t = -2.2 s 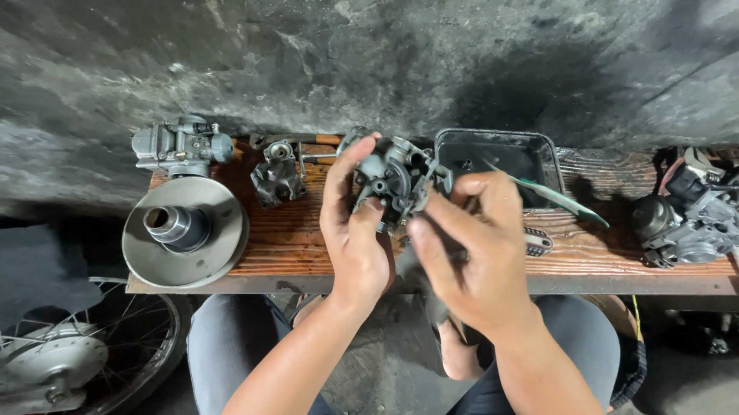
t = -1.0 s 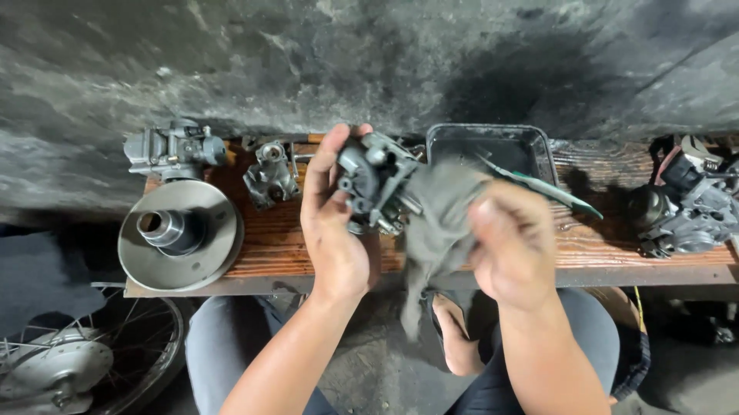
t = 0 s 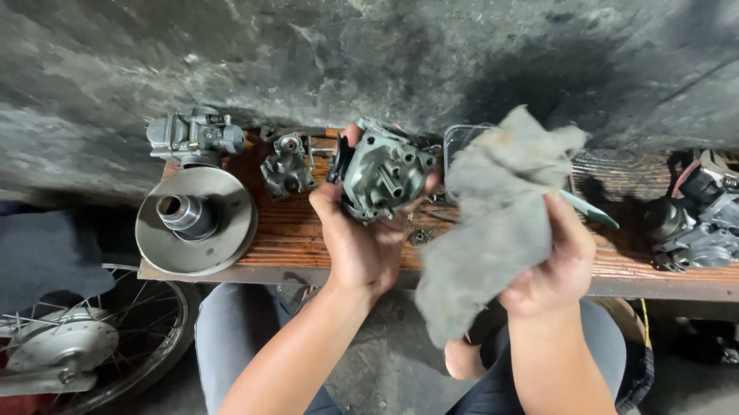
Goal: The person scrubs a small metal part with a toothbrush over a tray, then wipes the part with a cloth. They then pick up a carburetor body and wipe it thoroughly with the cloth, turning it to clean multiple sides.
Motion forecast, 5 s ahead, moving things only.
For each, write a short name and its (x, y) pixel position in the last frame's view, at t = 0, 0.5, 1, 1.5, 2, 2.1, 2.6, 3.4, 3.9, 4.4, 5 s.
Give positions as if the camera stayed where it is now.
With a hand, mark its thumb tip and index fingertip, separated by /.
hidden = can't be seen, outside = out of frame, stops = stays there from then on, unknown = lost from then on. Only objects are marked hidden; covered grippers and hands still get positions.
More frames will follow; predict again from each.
gray metal carburetor body: (382, 174) (391, 176) (397, 203) (377, 215) (368, 212) (369, 216) (370, 228) (400, 224) (413, 236) (412, 235) (424, 245)
gray cleaning cloth: (499, 213) (446, 193) (444, 178) (451, 226) (452, 221) (424, 219) (429, 242) (426, 219) (464, 219) (446, 247) (475, 225)
left hand: (338, 180)/(353, 126) (357, 190)/(363, 149) (332, 181)/(397, 133) (354, 191)/(397, 146) (333, 185)/(376, 138) (347, 193)/(380, 144) (352, 204)/(393, 167) (401, 221)/(414, 135) (412, 240)/(428, 151) (421, 252)/(449, 161) (444, 246)/(465, 178)
right hand: (551, 198)/(520, 212) (413, 222)/(456, 200) (444, 237)/(439, 186) (469, 245)/(466, 215) (454, 248)/(451, 235) (422, 262)/(418, 239) (404, 281)/(421, 274) (427, 229)/(430, 226) (456, 205)/(441, 187) (423, 241)/(429, 186) (451, 245)/(448, 222)

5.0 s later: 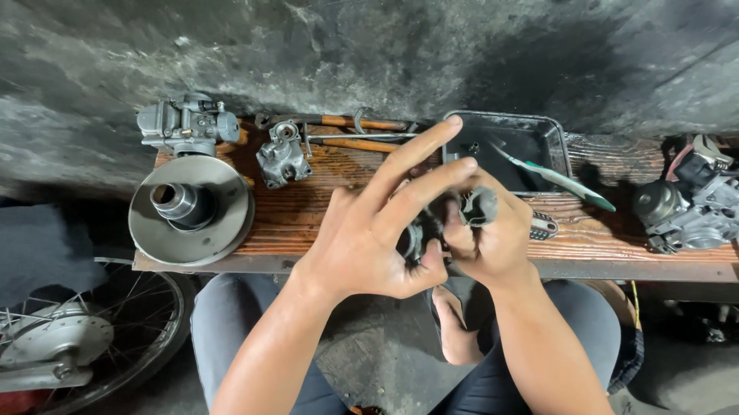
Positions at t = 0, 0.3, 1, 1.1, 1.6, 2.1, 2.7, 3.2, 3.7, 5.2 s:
gray metal carburetor body: (425, 231) (464, 203) (416, 177) (407, 175) (425, 179) (417, 166) (422, 184) (412, 180) stops
gray cleaning cloth: (476, 210) (545, 175) (472, 224) (447, 210) (450, 243) (463, 199) (502, 177) (456, 192) (491, 186) (484, 204)
left hand: (446, 231)/(467, 162) (471, 276)/(446, 127) (431, 193)/(417, 136) (434, 211)/(411, 134) (443, 233)/(430, 146) (447, 199)/(440, 149) (452, 235)/(417, 120) (440, 220)/(413, 118) (443, 200)/(394, 110) (428, 192)/(404, 114)
right hand: (453, 230)/(448, 208) (544, 182)/(502, 164) (473, 241)/(468, 201) (448, 222)/(434, 178) (449, 230)/(443, 215) (447, 219)/(459, 169) (506, 202)/(496, 162) (459, 197)/(461, 167) (511, 210)/(491, 162) (493, 207)/(475, 215)

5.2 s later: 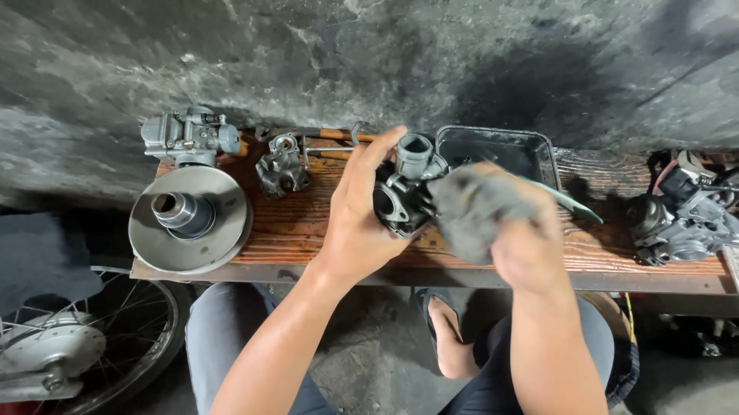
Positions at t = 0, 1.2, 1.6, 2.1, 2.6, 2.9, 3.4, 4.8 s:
gray metal carburetor body: (409, 187) (408, 205) (390, 173) (389, 180) (400, 181) (402, 181) (410, 190) (401, 200)
gray cleaning cloth: (476, 213) (468, 210) (426, 249) (447, 256) (419, 233) (419, 239) (446, 260) (449, 200)
left hand: (422, 202)/(399, 127) (439, 246)/(423, 146) (418, 204)/(373, 118) (422, 192)/(361, 129) (402, 190)/(378, 138) (430, 206)/(379, 140) (429, 213)/(391, 146) (430, 220)/(407, 144)
right hand: (484, 216)/(467, 224) (477, 181)/(466, 175) (438, 269)/(439, 214) (469, 230)/(465, 215) (412, 245)/(412, 223) (415, 241)/(419, 201) (433, 242)/(437, 245) (467, 208)/(442, 185)

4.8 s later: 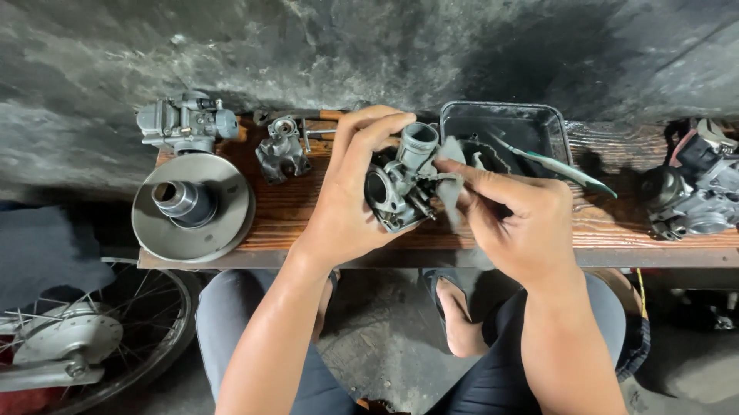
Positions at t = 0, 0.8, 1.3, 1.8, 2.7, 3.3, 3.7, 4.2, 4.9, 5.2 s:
gray metal carburetor body: (405, 181) (431, 211) (417, 182) (403, 170) (417, 176) (404, 172) (418, 171) (394, 162) (407, 173) (407, 178)
gray cleaning cloth: (455, 179) (495, 251) (504, 201) (470, 242) (471, 251) (447, 179) (463, 214) (484, 204) (467, 209) (466, 200)
left hand: (436, 201)/(410, 121) (456, 253)/(454, 152) (444, 236)/(411, 116) (430, 221)/(395, 109) (453, 223)/(404, 111) (440, 202)/(387, 102) (454, 215)/(398, 109) (429, 209)/(383, 105) (437, 218)/(398, 111) (439, 230)/(404, 121)
right hand: (474, 186)/(448, 163) (460, 201)/(459, 195) (528, 143)/(518, 134) (455, 205)/(438, 201) (455, 184)/(471, 210) (445, 197)/(431, 170) (480, 195)/(479, 219) (539, 178)/(505, 147) (428, 221)/(441, 195) (448, 214)/(454, 207)

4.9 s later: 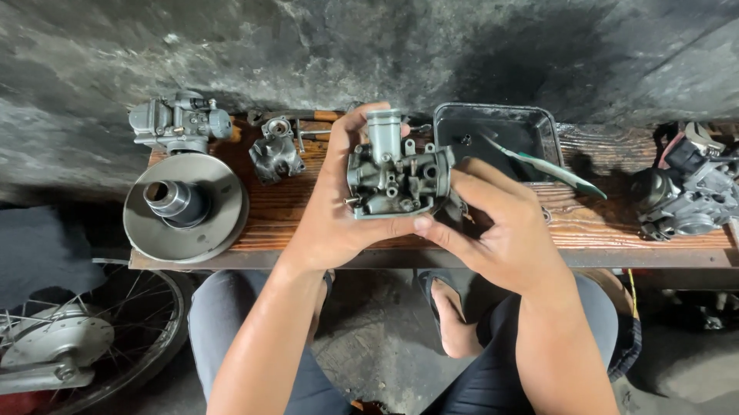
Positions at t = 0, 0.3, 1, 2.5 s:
gray metal carburetor body: (397, 173) (397, 178) (378, 190) (373, 200)
gray cleaning cloth: (457, 210) (456, 201) (504, 194) (425, 256)
left hand: (426, 218)/(388, 112) (429, 230)/(394, 122) (367, 240)/(403, 111) (384, 255)/(404, 134)
right hand: (419, 222)/(431, 196) (438, 214)/(444, 208) (524, 176)/(512, 143) (432, 261)/(419, 242)

